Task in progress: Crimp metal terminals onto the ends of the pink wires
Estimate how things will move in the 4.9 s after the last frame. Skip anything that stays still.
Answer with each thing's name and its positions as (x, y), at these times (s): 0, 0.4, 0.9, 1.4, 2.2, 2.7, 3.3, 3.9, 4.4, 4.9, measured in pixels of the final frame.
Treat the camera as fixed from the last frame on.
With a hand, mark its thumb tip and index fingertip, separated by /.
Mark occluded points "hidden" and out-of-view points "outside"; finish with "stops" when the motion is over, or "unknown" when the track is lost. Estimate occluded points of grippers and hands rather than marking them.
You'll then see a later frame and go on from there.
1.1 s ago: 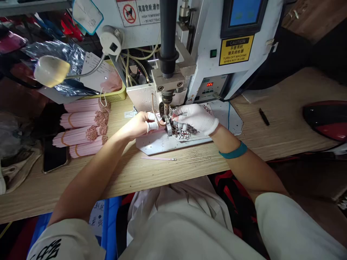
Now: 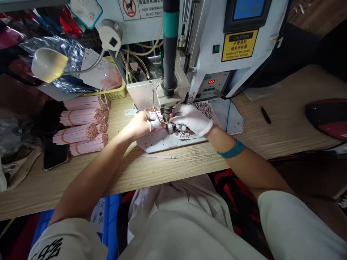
pink wire: (156, 123) (156, 122) (161, 156) stops
pink wire: hidden hidden hidden (153, 124) (154, 123) (155, 122) (154, 122) (162, 149) (159, 153) (159, 153)
left hand: (161, 126)/(159, 128) (159, 127)/(159, 128) (157, 131)/(157, 131) (157, 126)/(157, 128) (161, 126)/(159, 128) (161, 125)/(157, 128) (161, 126)/(158, 130) (164, 148)/(161, 151) (157, 128)/(157, 129) (158, 127)/(159, 128)
right hand: (169, 120)/(172, 116) (169, 121)/(172, 115) (177, 111)/(172, 111) (171, 120)/(174, 117) (170, 121)/(171, 118) (170, 121)/(172, 117) (176, 116)/(176, 112) (177, 118)/(173, 117) (176, 115)/(175, 114) (174, 120)/(174, 115)

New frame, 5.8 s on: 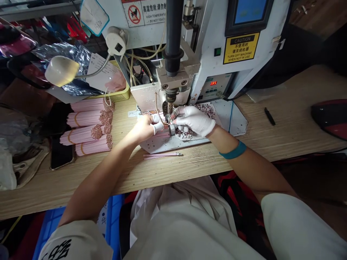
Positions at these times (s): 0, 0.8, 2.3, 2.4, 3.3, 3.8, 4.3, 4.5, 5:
pink wire: (157, 123) (159, 124) (162, 169) (162, 169) (162, 169) (162, 169) (162, 169) (162, 169) (153, 164)
pink wire: hidden hidden hidden hidden (133, 159) (159, 141) (159, 139) (157, 141) (155, 142)
pink wire: hidden hidden hidden hidden (161, 152) (172, 154) hidden hidden hidden
left hand: (163, 127)/(162, 130) (165, 126)/(164, 130) (157, 133)/(158, 135) (156, 130)/(157, 132) (135, 144)/(134, 144) (164, 142)/(160, 144) (159, 141)/(159, 144) (153, 139)/(156, 140) (151, 166)/(153, 163)
right hand: (173, 122)/(173, 118) (173, 123)/(173, 118) (181, 119)/(180, 117) (184, 119)/(181, 117) (162, 163)/(164, 168) (182, 123)/(182, 127) (179, 124)/(176, 124) (179, 126)/(176, 126) (180, 121)/(178, 123)

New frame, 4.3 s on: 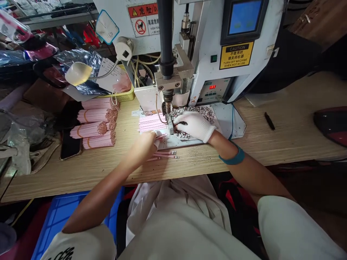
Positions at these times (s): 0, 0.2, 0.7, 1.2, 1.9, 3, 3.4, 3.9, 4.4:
pink wire: (161, 158) (161, 158) (151, 159) (159, 160) stops
pink wire: hidden hidden hidden (155, 130) (158, 123) (158, 122) (157, 122) (154, 133) hidden
left hand: (158, 139)/(158, 142) (153, 136)/(156, 138) (150, 161)/(152, 159) (157, 133)/(156, 132) (167, 126)/(163, 130) (166, 125)/(163, 128) (164, 125)/(163, 128) (157, 137)/(158, 136) (156, 134)/(158, 135)
right hand: (178, 124)/(175, 124) (177, 125)/(175, 125) (179, 121)/(177, 122) (177, 121)/(176, 122) (173, 121)/(173, 118) (172, 121)/(174, 117) (172, 121)/(173, 117) (189, 112)/(184, 113) (195, 118)/(195, 121)

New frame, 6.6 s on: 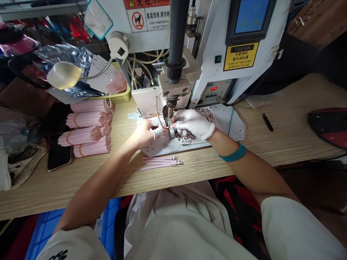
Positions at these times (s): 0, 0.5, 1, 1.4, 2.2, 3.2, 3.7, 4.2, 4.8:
pink wire: (158, 129) (158, 128) (157, 128) (159, 137) hidden hidden hidden hidden hidden
pink wire: hidden hidden hidden hidden (158, 129) (157, 127) (159, 135) (164, 155) (164, 155)
left hand: (172, 131)/(167, 133) (165, 131)/(164, 133) (165, 129)/(163, 132) (169, 141)/(164, 143) (168, 131)/(166, 132) (165, 130)/(165, 131) (166, 139)/(164, 139) (155, 136)/(158, 137) (161, 133)/(160, 134)
right hand: (172, 126)/(173, 122) (172, 126)/(174, 122) (173, 124)/(175, 120) (184, 122)/(181, 124) (173, 126)/(177, 128) (173, 126)/(175, 128) (183, 121)/(184, 122) (179, 126)/(177, 128) (175, 123)/(177, 123)

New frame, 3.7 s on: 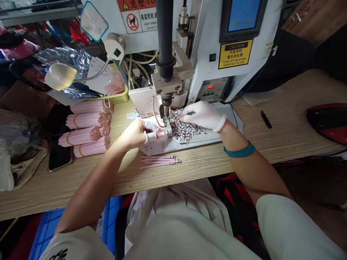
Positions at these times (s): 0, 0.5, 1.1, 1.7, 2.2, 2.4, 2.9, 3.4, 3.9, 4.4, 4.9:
pink wire: (156, 134) (162, 154) (162, 154) (162, 154) (162, 154) (162, 154) (162, 154) hidden hidden hidden hidden
pink wire: hidden hidden (155, 130) (155, 128) (155, 127) (155, 126) (154, 131) (159, 156) (158, 163) stops
left hand: (163, 138)/(162, 137) (153, 135)/(156, 136) (159, 132)/(158, 133) (165, 129)/(162, 132) (163, 129)/(162, 132) (162, 129)/(162, 132) (161, 134)/(160, 136) (158, 152)/(160, 156) (152, 132)/(153, 134) (150, 133)/(154, 134) (163, 128)/(161, 131)
right hand: (180, 119)/(181, 121) (177, 125)/(175, 127) (172, 122)/(174, 122) (168, 124)/(170, 121) (169, 124)/(172, 120) (170, 124)/(171, 120) (180, 127)/(177, 127) (179, 125)/(174, 126) (175, 122)/(175, 122) (169, 125)/(170, 120) (169, 124)/(170, 121)

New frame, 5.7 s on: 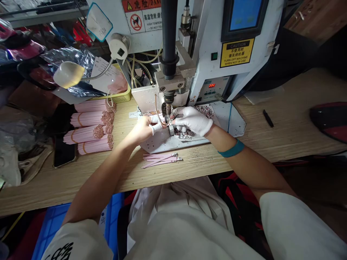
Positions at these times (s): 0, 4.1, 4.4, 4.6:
pink wire: (157, 125) (157, 163) stops

